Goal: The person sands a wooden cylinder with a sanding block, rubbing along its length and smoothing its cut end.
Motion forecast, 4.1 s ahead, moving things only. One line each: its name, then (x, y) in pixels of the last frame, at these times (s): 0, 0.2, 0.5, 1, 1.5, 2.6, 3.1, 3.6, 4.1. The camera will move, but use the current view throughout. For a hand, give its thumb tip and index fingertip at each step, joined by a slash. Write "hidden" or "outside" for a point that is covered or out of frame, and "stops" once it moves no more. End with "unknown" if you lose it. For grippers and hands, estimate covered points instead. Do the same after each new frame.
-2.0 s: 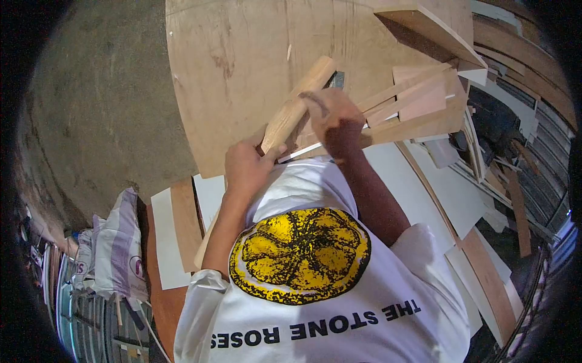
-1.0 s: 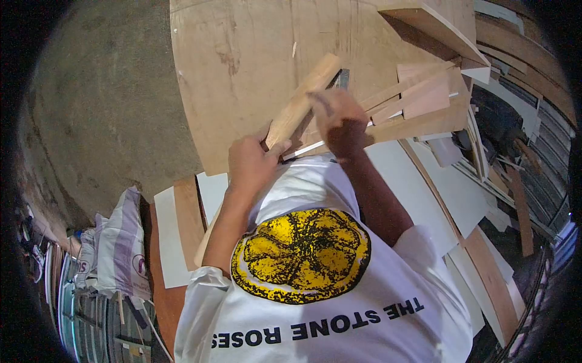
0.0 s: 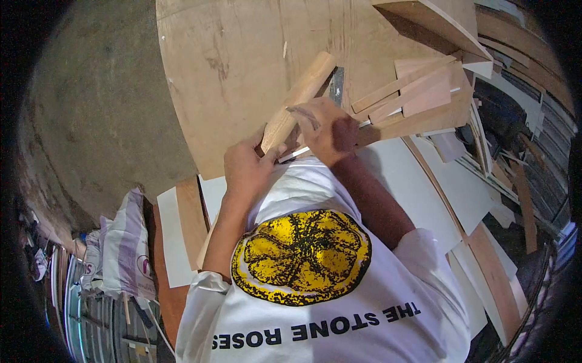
brown sandpaper sanding block: (305, 116) (320, 94) (309, 105) (316, 92) (321, 89) (290, 112) (309, 96) (321, 83) (312, 99)
right hand: (298, 116)/(296, 107) (316, 94)/(314, 87) (305, 107)/(301, 96) (311, 98)/(308, 89) (317, 90)/(315, 81) (283, 113)/(281, 105) (304, 97)/(304, 88) (315, 84)/(316, 75) (308, 101)/(305, 92)

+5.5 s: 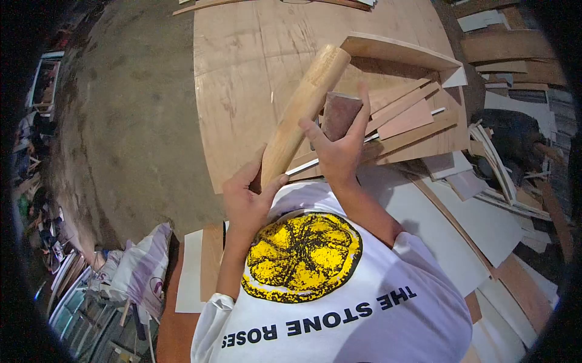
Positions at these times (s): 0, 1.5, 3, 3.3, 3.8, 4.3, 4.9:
long wooden cylinder: (276, 163) (282, 151) (279, 147) (280, 145) (284, 143) (284, 143) (281, 151)
brown sandpaper sanding block: (340, 115) (329, 128) (307, 110) (298, 123) (312, 101) (315, 99) (286, 138)
left hand: (287, 180)/(265, 146) (286, 163)/(273, 139) (286, 156)/(276, 146) (286, 157)/(274, 147) (286, 158)/(275, 152) (283, 162)/(273, 152) (285, 164)/(273, 152)
right hand: (297, 124)/(362, 86) (321, 130)/(337, 114) (303, 112)/(302, 104) (294, 124)/(293, 117) (310, 106)/(307, 98) (313, 103)/(310, 96) (287, 136)/(284, 129)

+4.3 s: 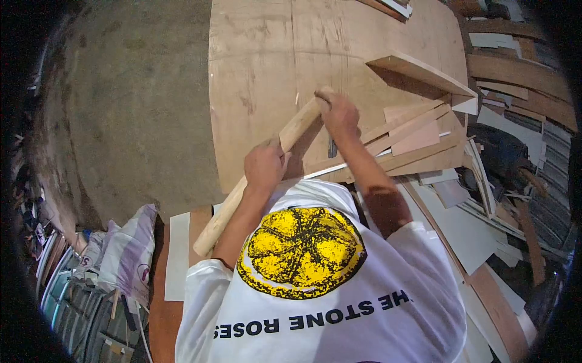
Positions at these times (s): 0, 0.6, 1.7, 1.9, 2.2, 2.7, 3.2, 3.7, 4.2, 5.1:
long wooden cylinder: (288, 138) (284, 145) (288, 145) (284, 146) (286, 146) (286, 149) (280, 152) (280, 152) (281, 146) (290, 152)
brown sandpaper sanding block: (324, 98) (291, 134) (324, 103) (302, 136) (332, 107) (325, 110) (306, 135) (303, 140) (388, 104) (411, 162)
left hand: (285, 157)/(275, 146) (287, 159)/(276, 146) (290, 163)/(279, 151) (285, 162)/(275, 151) (286, 164)/(275, 146) (289, 165)/(278, 152) (287, 161)/(279, 150) (287, 162)/(279, 149) (286, 162)/(275, 140) (264, 161)/(257, 136)
right hand: (322, 102)/(319, 95) (292, 132)/(290, 124) (323, 109)/(322, 101) (301, 134)/(300, 126) (328, 110)/(328, 104) (320, 114)/(320, 104) (305, 133)/(303, 123) (304, 134)/(304, 128) (383, 97)/(388, 99) (377, 167)/(397, 132)

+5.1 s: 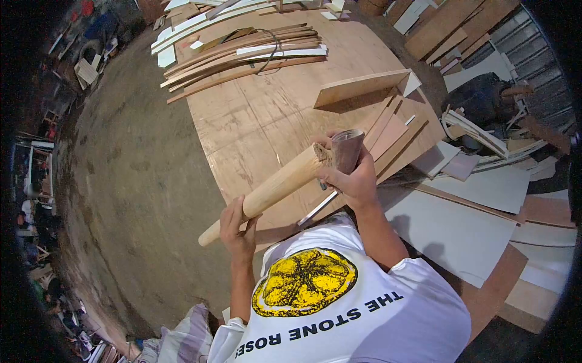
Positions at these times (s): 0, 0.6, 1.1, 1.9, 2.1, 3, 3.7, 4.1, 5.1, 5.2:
long wooden cylinder: (264, 195) (301, 187) (311, 192) (240, 192) (246, 185) (261, 174) (260, 174) (261, 173) (259, 176) (255, 184)
brown sandpaper sanding block: (346, 150) (401, 134) (377, 127) (270, 147) (271, 149) (272, 145) (275, 148) (278, 148) (267, 166) (266, 164)
left hand: (259, 216)/(242, 196) (285, 210)/(272, 187) (302, 223)/(287, 199) (244, 201)/(232, 190) (252, 192)/(238, 182) (267, 177)/(254, 173) (265, 176)/(253, 172) (266, 175)/(254, 171) (266, 178)/(252, 173) (262, 184)/(247, 179)
right hand: (317, 168)/(325, 138) (376, 136)/(374, 122) (362, 134)/(356, 127) (262, 153)/(273, 143) (264, 154)/(273, 143) (271, 147)/(265, 139) (275, 149)/(269, 144) (277, 153)/(271, 149) (269, 168)/(262, 163) (268, 168)/(261, 161)

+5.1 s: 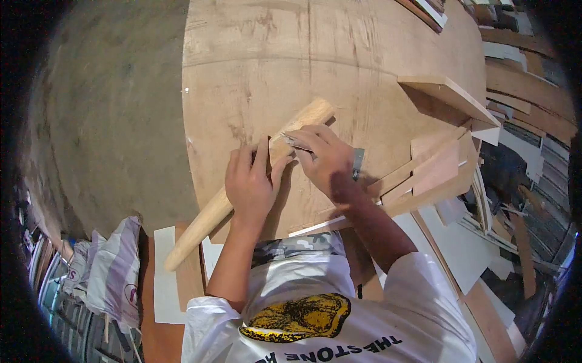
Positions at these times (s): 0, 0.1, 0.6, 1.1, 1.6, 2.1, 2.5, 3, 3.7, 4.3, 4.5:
long wooden cylinder: (274, 152) (262, 164) (244, 180) stops
brown sandpaper sanding block: (298, 145) (298, 142) (307, 128) (300, 125) (260, 177) (267, 173) (278, 159) (311, 114) (278, 156) (320, 102) (297, 133)
left hand: (285, 162)/(264, 141) (273, 170)/(250, 149) (254, 192)/(231, 177) stops
right hand: (299, 148)/(292, 134) (298, 148)/(292, 132) (299, 141)/(290, 128) (303, 131)/(293, 120) (274, 172)/(262, 163) (271, 177)/(262, 166) (293, 145)/(286, 130) (307, 121)/(301, 103) (283, 161)/(273, 150) (316, 106)/(309, 92) (302, 132)/(293, 120)

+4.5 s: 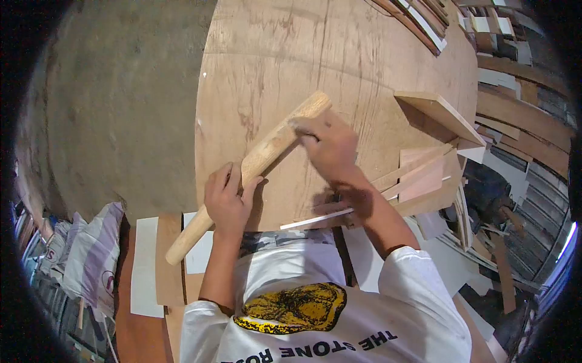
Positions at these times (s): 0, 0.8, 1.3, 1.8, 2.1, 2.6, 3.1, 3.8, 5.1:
long wooden cylinder: (250, 167) (250, 168) (236, 184) (236, 185) (235, 186) (234, 185) (235, 182) (230, 191) (453, 238)
brown sandpaper sanding block: (304, 130) (299, 134) (334, 101) (304, 127) (310, 122) (318, 100) (308, 120) (312, 117) (491, 255)
left hand: (259, 179)/(238, 161) (258, 179)/(236, 162) (290, 145)/(278, 126) (293, 145)/(280, 126) (291, 145)/(278, 124) (290, 144)/(277, 123) (291, 144)/(278, 124) (292, 147)/(277, 126) (445, 240)/(468, 229)
right hand: (308, 129)/(302, 117) (300, 137)/(294, 124) (324, 106)/(325, 92) (306, 129)/(301, 117) (314, 119)/(310, 109) (315, 106)/(310, 93) (308, 122)/(302, 111) (309, 117)/(306, 105) (488, 254)/(502, 243)

